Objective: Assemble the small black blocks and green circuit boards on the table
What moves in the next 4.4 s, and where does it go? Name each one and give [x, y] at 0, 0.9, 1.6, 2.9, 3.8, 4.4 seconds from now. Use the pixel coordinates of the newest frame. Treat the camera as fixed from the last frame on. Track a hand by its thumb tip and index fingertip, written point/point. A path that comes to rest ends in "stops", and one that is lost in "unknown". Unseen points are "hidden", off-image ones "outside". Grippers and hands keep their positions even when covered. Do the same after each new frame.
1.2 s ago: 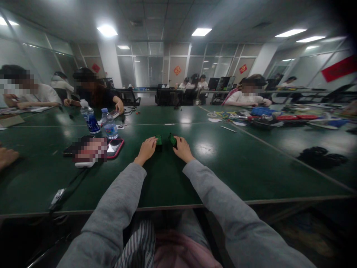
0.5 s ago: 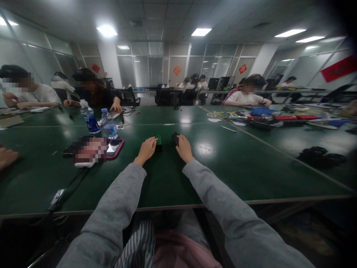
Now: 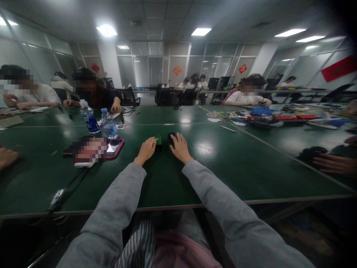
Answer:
black block casing: [172, 139] [183, 137] stops
black block casing: [158, 147] [159, 146] [156, 140] [162, 138] [162, 138] [152, 137]
left hand: [156, 141]/[158, 139] [157, 141]/[159, 140] [158, 142]/[153, 137] [156, 143]/[158, 144] [157, 149]/[160, 146] [150, 137]/[152, 138]
right hand: [172, 146]/[173, 137] [183, 140]/[188, 135] [171, 141]/[172, 136] [159, 144]/[166, 138] [161, 145]/[167, 136] [153, 146]/[157, 135]

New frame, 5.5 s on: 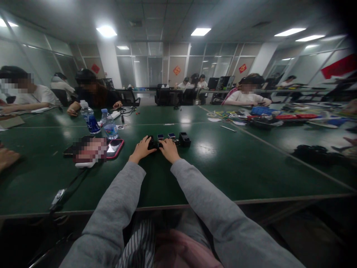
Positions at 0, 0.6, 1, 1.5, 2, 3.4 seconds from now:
left hand: [155, 149]/[151, 137] [155, 148]/[149, 136] [148, 138]/[145, 134] [152, 141]/[147, 136] [154, 144]/[148, 137] [144, 146]/[144, 143]
right hand: [161, 147]/[160, 141] [163, 145]/[161, 137] [176, 144]/[174, 139] [171, 144]/[169, 140] [183, 136]/[183, 132] [186, 138]/[186, 137]

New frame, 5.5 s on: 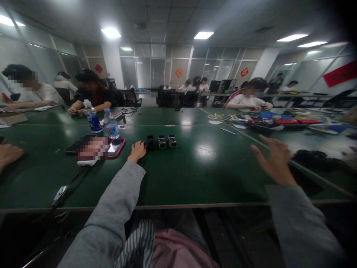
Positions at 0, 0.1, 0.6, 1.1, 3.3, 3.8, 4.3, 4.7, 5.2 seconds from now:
black block casing: [300, 179] [300, 179] [300, 179] [300, 179] [300, 179] [283, 173] [274, 170] [193, 155] [159, 164]
green circuit board with screen: [172, 141] [172, 141] [173, 140] [173, 141] hidden hidden [277, 165] [194, 152] [159, 159]

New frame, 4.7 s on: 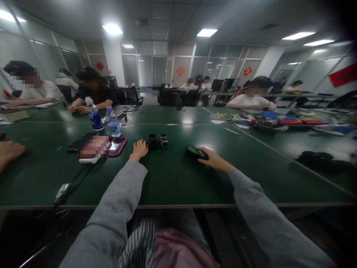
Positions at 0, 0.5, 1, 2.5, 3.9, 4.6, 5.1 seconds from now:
black block casing: [195, 155] [161, 163] stops
green circuit board with screen: [196, 152] [161, 159] stops
black block casing: [152, 141] [152, 141] [152, 141] [153, 142] [283, 157] [272, 159] [266, 159]
green circuit board with screen: [164, 140] [164, 139] [168, 140] hidden [282, 171] hidden hidden
left hand: [147, 145]/[146, 142] [147, 145]/[146, 142] [147, 145]/[146, 142] [148, 146]/[150, 140] [161, 150]/[164, 147] stops
right hand: [199, 160]/[196, 148] [164, 148]/[163, 140] [172, 146]/[172, 142] unknown

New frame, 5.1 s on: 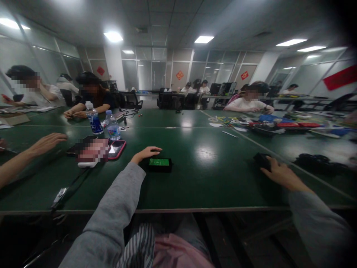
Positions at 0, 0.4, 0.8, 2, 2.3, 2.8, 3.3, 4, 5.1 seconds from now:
black block casing: [263, 162] [190, 145] [163, 150] [165, 143] [165, 143] [165, 143] [165, 143] [177, 137] [178, 141]
green circuit board with screen: [279, 174] [279, 174] [279, 174] [279, 174] [279, 174] [279, 174] [279, 174] [279, 174] [163, 144]
left hand: [160, 154]/[162, 150] [160, 151]/[161, 149] [158, 144]/[159, 145] [156, 148]/[158, 144] stops
right hand: [259, 164]/[268, 157] [191, 151]/[191, 141] [164, 158]/[164, 145] [164, 150]/[167, 142] [164, 151]/[166, 140] [164, 151]/[165, 142] [164, 151]/[165, 143] [176, 144]/[178, 137] [165, 151]/[164, 146]

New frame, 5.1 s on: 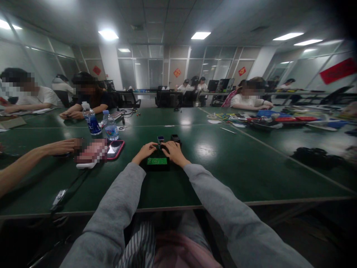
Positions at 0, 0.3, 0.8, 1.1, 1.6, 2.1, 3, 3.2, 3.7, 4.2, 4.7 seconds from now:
black block casing: [176, 139] [172, 141] [172, 141] [170, 141] stops
right hand: [164, 149]/[162, 144] [170, 143]/[169, 136] [173, 145]/[172, 139] [170, 145]/[170, 140] [169, 145]/[168, 141] [168, 145]/[166, 141] [168, 143]/[167, 138] [159, 150]/[156, 145] [156, 170]/[151, 156] [160, 169]/[154, 157] [159, 169]/[154, 156]

